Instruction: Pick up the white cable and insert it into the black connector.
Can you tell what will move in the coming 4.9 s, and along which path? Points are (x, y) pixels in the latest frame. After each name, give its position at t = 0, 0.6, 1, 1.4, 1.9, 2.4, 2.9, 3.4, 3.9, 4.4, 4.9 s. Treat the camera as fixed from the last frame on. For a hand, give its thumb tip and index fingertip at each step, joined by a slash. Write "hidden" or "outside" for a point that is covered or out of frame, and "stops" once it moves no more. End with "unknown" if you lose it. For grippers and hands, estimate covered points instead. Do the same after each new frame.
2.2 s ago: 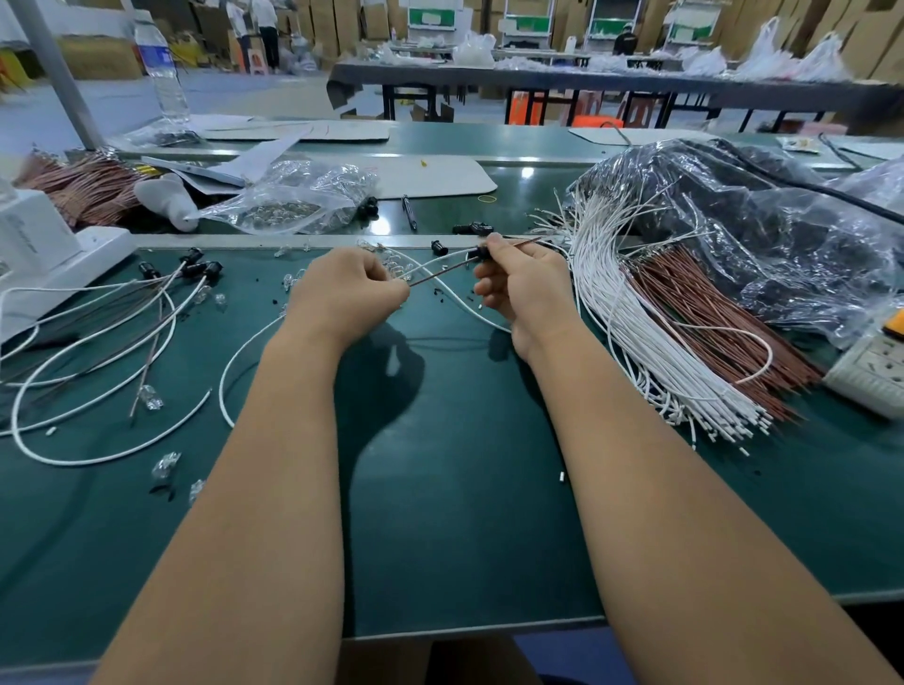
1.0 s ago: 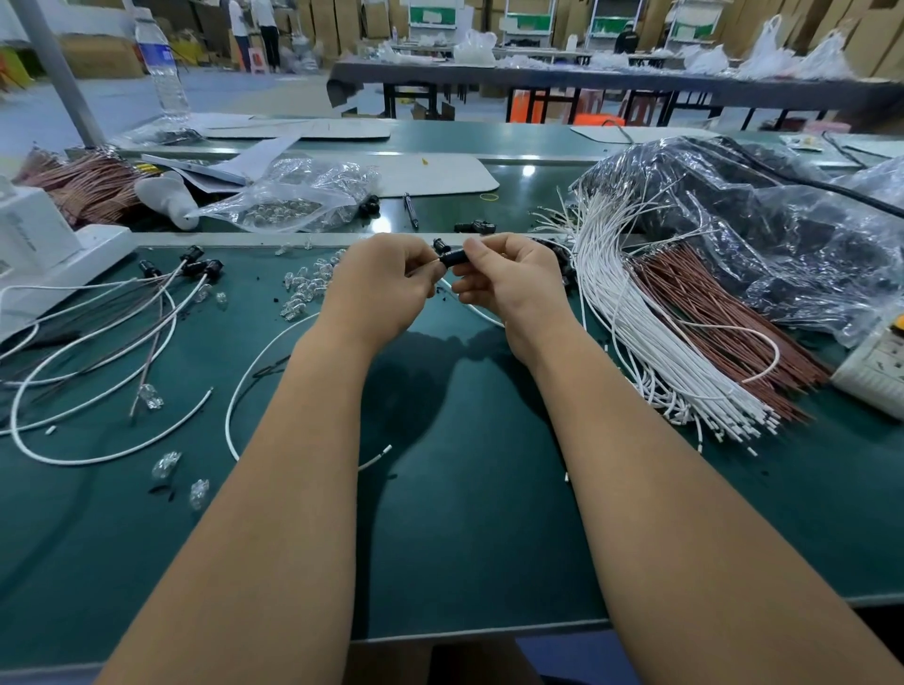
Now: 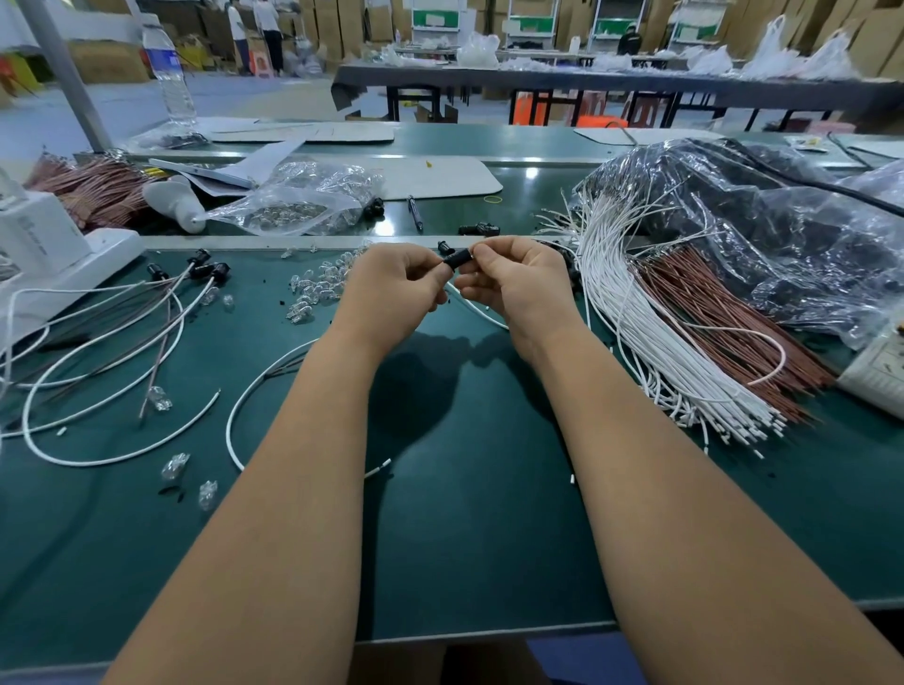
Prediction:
black connector: (456, 258) (459, 258) (453, 262) (462, 273) (462, 267) (461, 273) (455, 280) (459, 283) (458, 285) (458, 282) (451, 280)
left hand: (441, 270)/(453, 284) (445, 265)/(451, 287) (444, 269)/(445, 282) (450, 282)/(460, 286) (451, 272)/(450, 283) (450, 277)/(450, 291) (448, 286)/(452, 297) (447, 290)/(450, 299) (447, 296)/(453, 303) (458, 290)/(457, 301) (442, 290)/(452, 276)
right hand: (476, 255)/(470, 255) (479, 265)/(469, 262) (466, 261)/(468, 268) (470, 253)/(469, 256) (465, 250)/(467, 256) (461, 258)/(466, 267) (456, 267)/(459, 275) (459, 266)/(465, 274) (455, 266)/(465, 275) (456, 262)/(467, 270) (453, 270)/(463, 264)

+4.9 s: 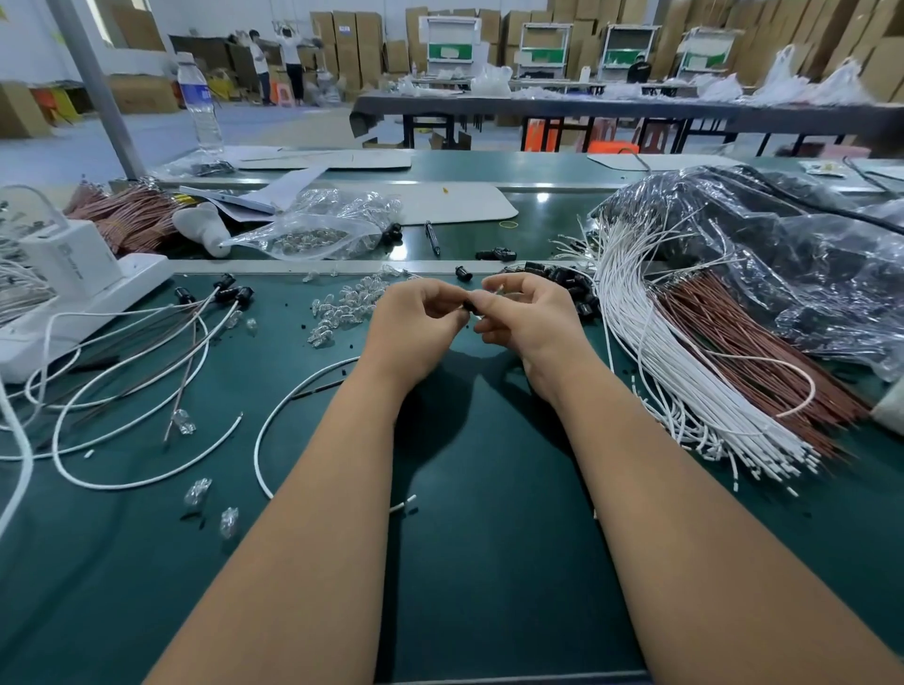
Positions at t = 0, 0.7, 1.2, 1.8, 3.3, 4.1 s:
left hand: (460, 315)/(471, 301) (467, 313)/(475, 314) (473, 318)/(470, 329) (454, 312)/(464, 319) (462, 305)/(470, 312) (471, 315)/(480, 313)
right hand: (472, 295)/(482, 289) (499, 286)/(485, 294) (511, 284)/(494, 292) (503, 286)/(497, 285) (489, 302)/(492, 286) (480, 286)/(497, 275)

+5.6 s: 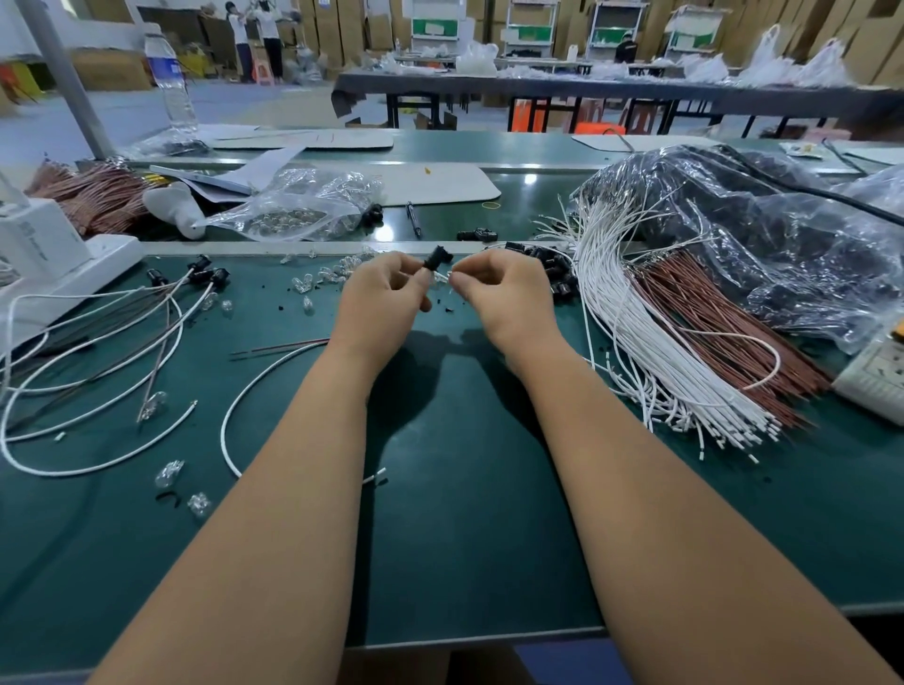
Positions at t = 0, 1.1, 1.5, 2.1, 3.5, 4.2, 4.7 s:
black connector: (436, 258) (459, 282) (456, 283) (443, 292) (449, 283) (451, 289) (456, 281)
left hand: (428, 269)/(432, 276) (441, 287)/(449, 303) (438, 288)/(447, 299) (427, 296)/(430, 316) (433, 278)/(433, 308) (436, 288)/(440, 305) (440, 278)/(442, 298)
right hand: (451, 279)/(449, 274) (474, 254)/(477, 271) (472, 263)/(476, 281) (455, 270)/(465, 292) (470, 267)/(474, 268) (464, 276)/(463, 277) (470, 266)/(470, 276)

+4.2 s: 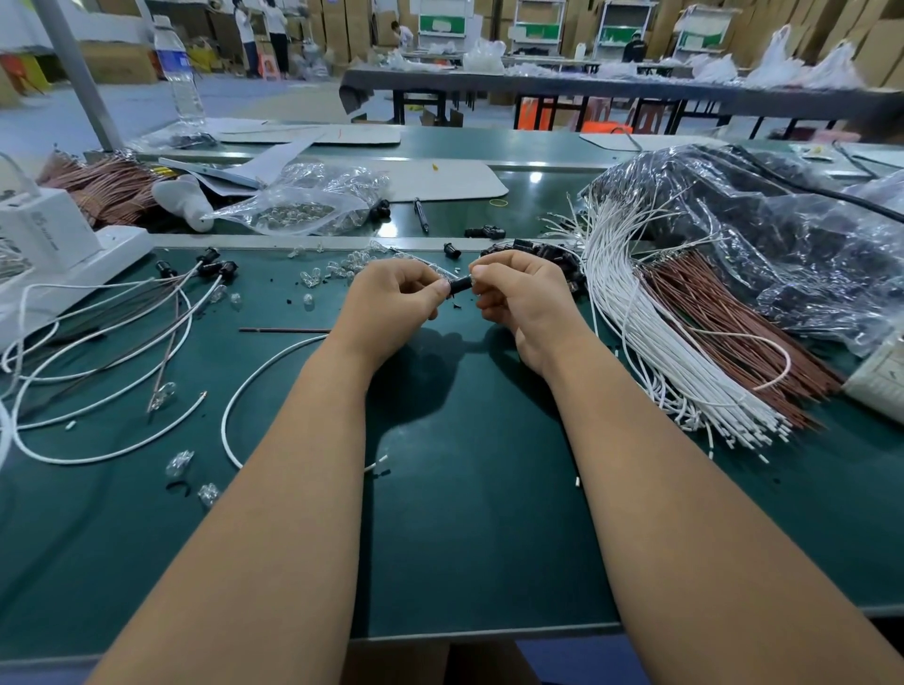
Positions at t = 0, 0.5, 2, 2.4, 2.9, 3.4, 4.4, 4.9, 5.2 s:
black connector: (459, 285) (463, 278) (439, 143) (251, 260) stops
white cable with brown wire: (246, 381) (250, 385) (276, 379) (142, 403) (112, 398) stops
white cable: (491, 298) (491, 298) (491, 298) (491, 298) (498, 252) (513, 271) (525, 260) (487, 247) (478, 250)
black connector: hidden hidden hidden hidden hidden (517, 292) (441, 260) (449, 268) (443, 269)
left hand: (444, 283)/(448, 300) (449, 273)/(451, 294) (338, 159)/(350, 169) (147, 293)/(158, 275) (456, 277)/(472, 260) (443, 289)/(466, 287) (428, 231)/(449, 258) (440, 231)/(453, 269) (434, 230)/(446, 272)
right hand: (473, 272)/(472, 272) (479, 262)/(479, 272) (390, 297)/(384, 286) (466, 281)/(460, 276) (527, 275)/(529, 272) (526, 288)/(524, 292) (546, 233)/(531, 235) (537, 245)/(525, 242) (490, 237)/(482, 249)

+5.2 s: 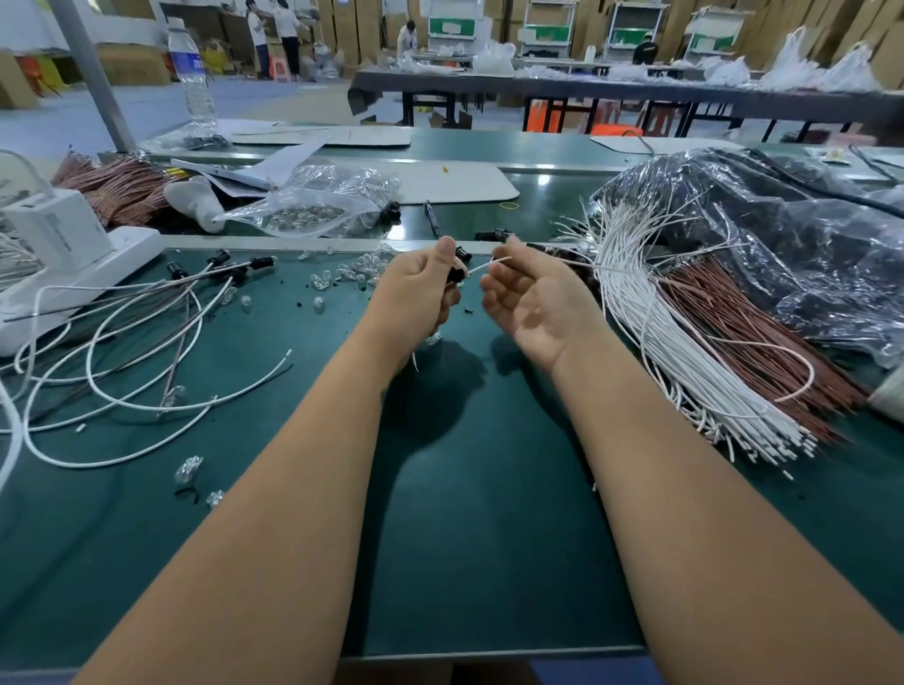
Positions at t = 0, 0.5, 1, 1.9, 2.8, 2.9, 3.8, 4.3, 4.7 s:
white cable: (501, 260) (516, 260) (534, 261) (534, 258) (529, 260) (529, 260) (520, 266) (510, 272) (454, 269)
black connector: (456, 274) (451, 271) (433, 270) (454, 271) (452, 268) (450, 268) (462, 268) (452, 269) (471, 266)
left hand: (447, 235)/(459, 278) (441, 235)/(454, 282) (424, 245)/(441, 271) (451, 285)/(457, 269) (453, 283)/(457, 268) (451, 278)/(446, 260) (461, 264)/(443, 272) (438, 249)/(440, 267) (352, 250)/(345, 238)
right hand: (504, 242)/(495, 254) (480, 257)/(476, 267) (506, 253)/(508, 257) (491, 261)/(511, 258) (480, 264)/(500, 253) (478, 267)/(498, 254) (468, 261)/(470, 270) (458, 272)/(460, 274) (474, 265)/(479, 267)

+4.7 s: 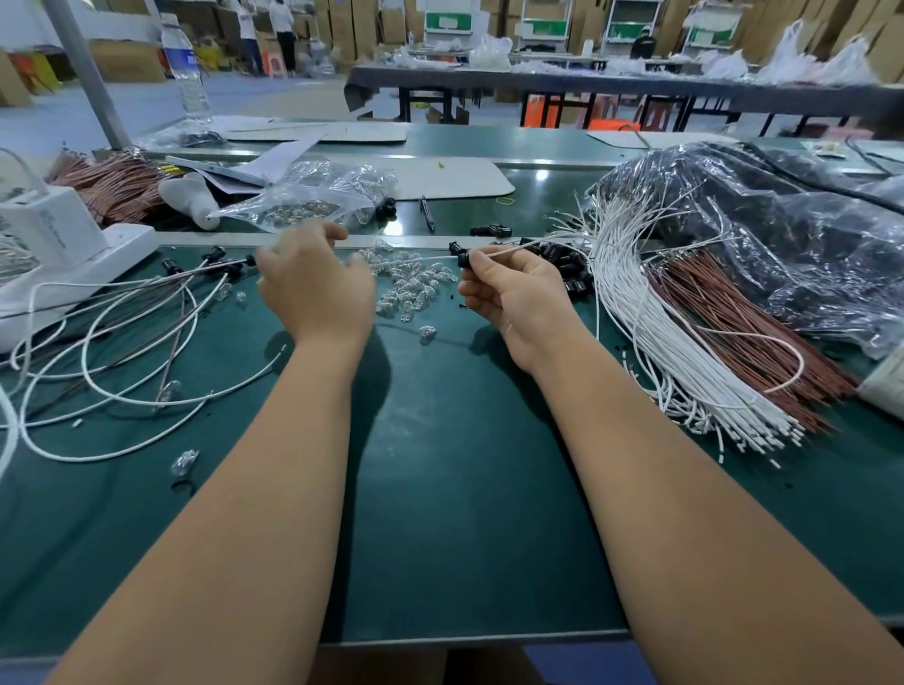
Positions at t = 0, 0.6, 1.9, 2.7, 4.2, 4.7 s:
white cable: (438, 258) (418, 252) (319, 332) (305, 328) (293, 337) (286, 339)
black connector: (465, 260) (473, 256) (454, 271) (436, 272) (445, 266) (439, 265)
left hand: (347, 246)/(339, 233) (380, 251)/(387, 245) (445, 270)/(447, 274) (421, 272)/(425, 276) (428, 267)/(428, 272) (422, 263)/(425, 266)
right hand: (468, 259)/(472, 261) (474, 256)/(482, 255) (459, 268)/(466, 262) (519, 249)/(506, 247) (470, 259)/(476, 270) (476, 261)/(470, 276)

